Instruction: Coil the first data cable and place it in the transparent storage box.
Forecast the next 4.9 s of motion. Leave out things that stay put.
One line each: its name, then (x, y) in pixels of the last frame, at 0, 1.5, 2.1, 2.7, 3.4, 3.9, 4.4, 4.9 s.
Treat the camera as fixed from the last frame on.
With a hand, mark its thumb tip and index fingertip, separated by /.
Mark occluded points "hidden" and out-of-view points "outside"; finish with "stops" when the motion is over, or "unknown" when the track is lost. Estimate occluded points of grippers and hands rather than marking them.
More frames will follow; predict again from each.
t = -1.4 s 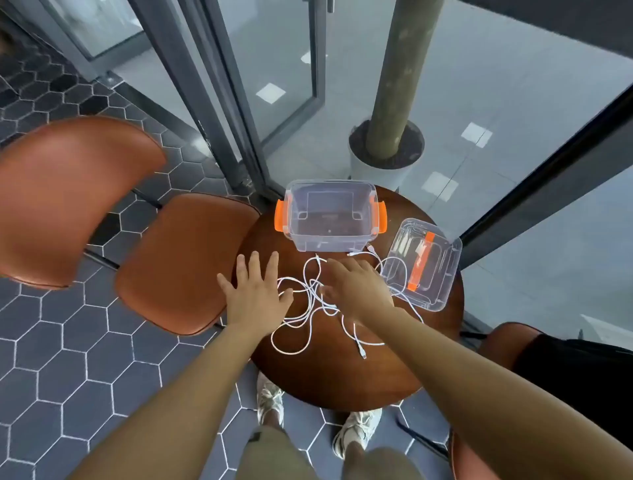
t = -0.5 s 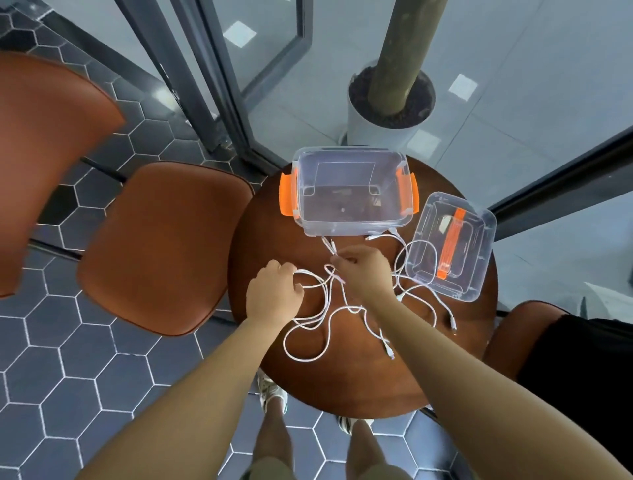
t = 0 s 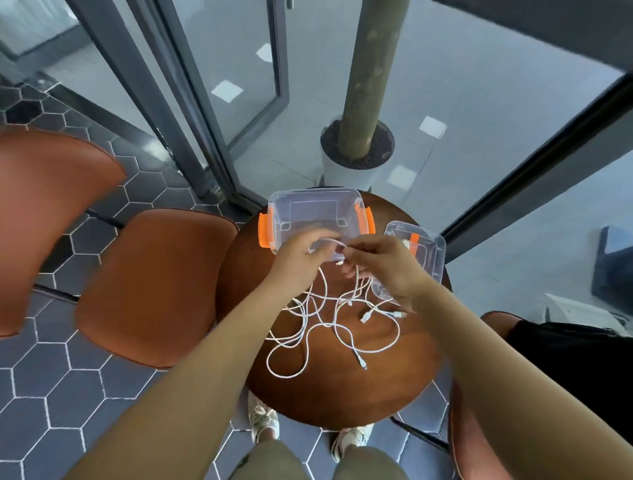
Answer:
white data cable: (334, 265) (325, 278) (337, 302) (329, 283) (340, 280) (339, 272) (311, 274) (315, 280)
left hand: (331, 242)/(338, 230) (308, 293)/(322, 301) (302, 223)/(323, 232) (300, 234)/(317, 232) (331, 255)/(357, 266) (338, 255)/(358, 271) (290, 221)/(328, 223) (277, 198)/(332, 194)
right hand: (346, 251)/(338, 254) (351, 225)/(345, 231) (366, 335)/(368, 342) (335, 287)/(341, 308) (360, 271)/(362, 275) (341, 248)/(341, 253) (317, 264)/(314, 258) (339, 308)/(347, 324)

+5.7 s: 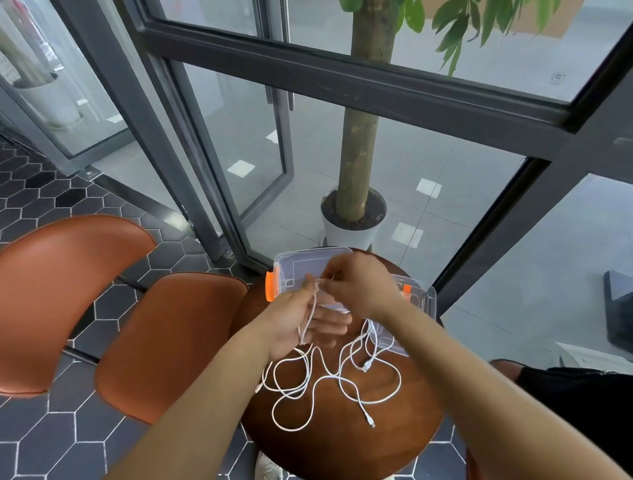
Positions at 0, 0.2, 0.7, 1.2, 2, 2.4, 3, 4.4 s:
white data cable: (316, 309) (304, 302) (308, 299) (304, 313) (310, 310) (281, 286) (299, 289) (320, 341)
left hand: (313, 274)/(341, 306) (287, 264)/(325, 277) (296, 259)/(313, 269) (287, 252)/(317, 265) (312, 272)/(336, 281) (240, 241)/(267, 244) (277, 244)/(305, 252) (324, 293)/(359, 334)
right hand: (322, 278)/(325, 282) (305, 299)/(310, 297) (316, 317)/(327, 320) (336, 334)/(343, 347) (317, 310)/(306, 300) (358, 341)/(354, 342) (311, 314)/(301, 303) (341, 299)/(344, 306)

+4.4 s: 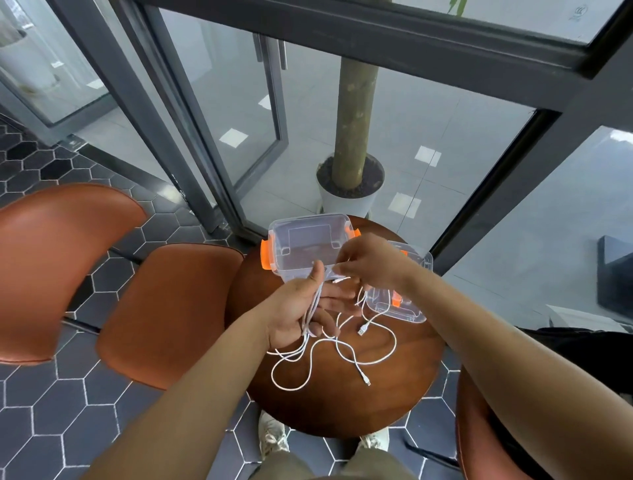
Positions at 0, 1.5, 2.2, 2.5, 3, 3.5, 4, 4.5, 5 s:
white data cable: (315, 305) (330, 259) (325, 252) (325, 251) (334, 254) (353, 271) (348, 287) (342, 264) (353, 282)
left hand: (319, 257)/(355, 297) (332, 254)/(340, 275) (306, 249)/(317, 257) (308, 250)/(318, 256) (320, 256)/(330, 263) (336, 268)/(350, 280) (333, 279)/(340, 289) (325, 263)/(334, 267) (336, 277)/(344, 291)
right hand: (336, 264)/(340, 271) (338, 277)/(338, 276) (354, 288)/(352, 283) (363, 285)/(364, 283) (368, 270)/(365, 264) (363, 290)/(355, 276) (365, 273)/(359, 268) (400, 258)/(395, 252) (371, 268)/(364, 272)

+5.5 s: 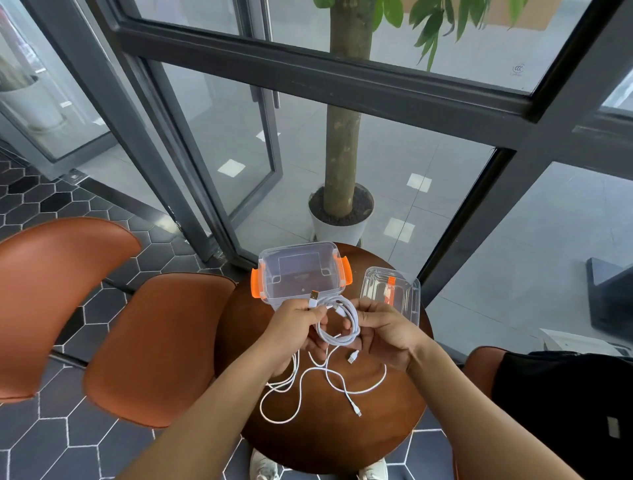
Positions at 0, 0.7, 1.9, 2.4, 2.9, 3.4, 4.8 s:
white data cable: (336, 320) (330, 328) (323, 324) (331, 331) (340, 330) (341, 326) (312, 288)
left hand: (321, 308)/(325, 324) (308, 329)/(308, 282) (309, 311)/(310, 301) (320, 321)/(316, 303) (329, 323)/(328, 314) (330, 324)/(328, 312) (296, 285)/(297, 274)
right hand: (343, 318)/(332, 311) (340, 316)/(344, 314) (334, 313)/(340, 312) (335, 328)/(338, 318) (349, 319)/(349, 319) (345, 313)/(347, 312) (326, 286)/(326, 281)

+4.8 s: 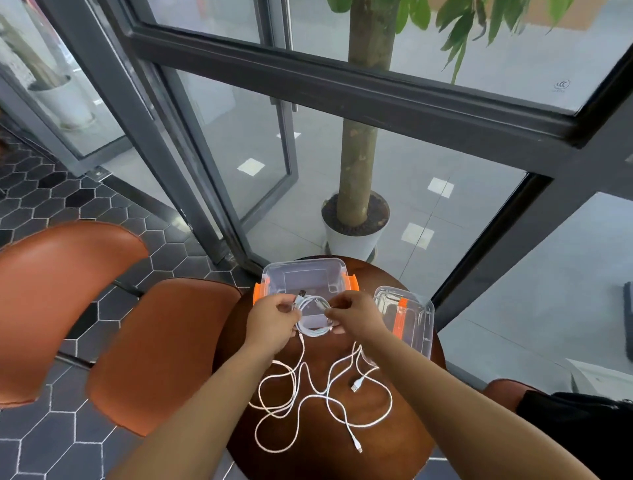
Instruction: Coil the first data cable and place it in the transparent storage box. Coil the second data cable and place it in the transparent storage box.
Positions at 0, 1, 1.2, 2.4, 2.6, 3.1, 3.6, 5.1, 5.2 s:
white data cable: (313, 315) (305, 298) (302, 302) (293, 302) stops
white data cable: (360, 388) (360, 388) (360, 388) (360, 388) (360, 388) (360, 388) (360, 388) (344, 366) (350, 365)
left hand: (296, 311)/(298, 299) (295, 292)/(295, 287) (293, 295)/(287, 290) (288, 308)/(275, 282) (286, 304)/(275, 279) (287, 303)/(278, 279) (276, 331)/(277, 301) (328, 366)/(336, 357) (330, 344)/(333, 341)
right hand: (329, 314)/(329, 309) (314, 291)/(314, 292) (315, 297)/(311, 295) (307, 309)/(308, 308) (303, 309)/(305, 311) (305, 295)/(305, 287) (317, 298)/(315, 294) (357, 348)/(349, 338) (361, 344)/(351, 334)

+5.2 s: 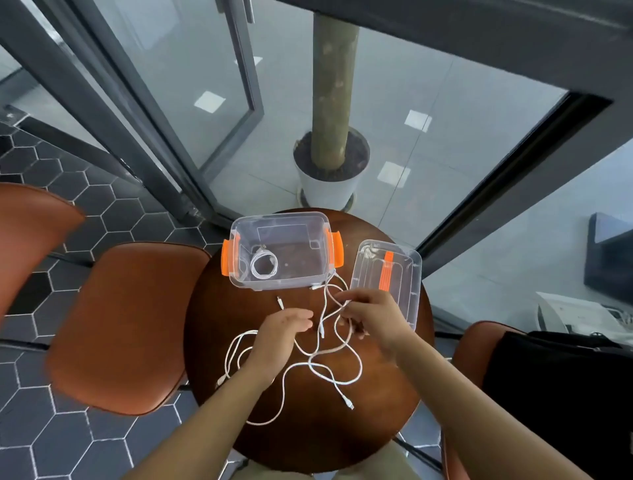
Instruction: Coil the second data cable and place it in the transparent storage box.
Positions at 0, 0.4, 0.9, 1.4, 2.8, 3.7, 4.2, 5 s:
white data cable: (336, 335) (339, 339) (342, 353) (329, 332) (333, 335) (336, 311) (314, 311) (323, 305)
left hand: (313, 320)/(317, 314) (299, 269)/(319, 280) (273, 302)/(291, 307) (251, 282)/(264, 277) (291, 276)/(323, 286) (296, 278)/(317, 283) (286, 259)/(311, 251) (324, 305)/(332, 323)
right hand: (348, 315)/(336, 304) (353, 348)/(341, 343) (368, 356)/(358, 361) (347, 322)/(345, 325) (338, 332)/(343, 342) (326, 278)/(325, 286) (307, 311)/(314, 311) (313, 261)/(329, 277)

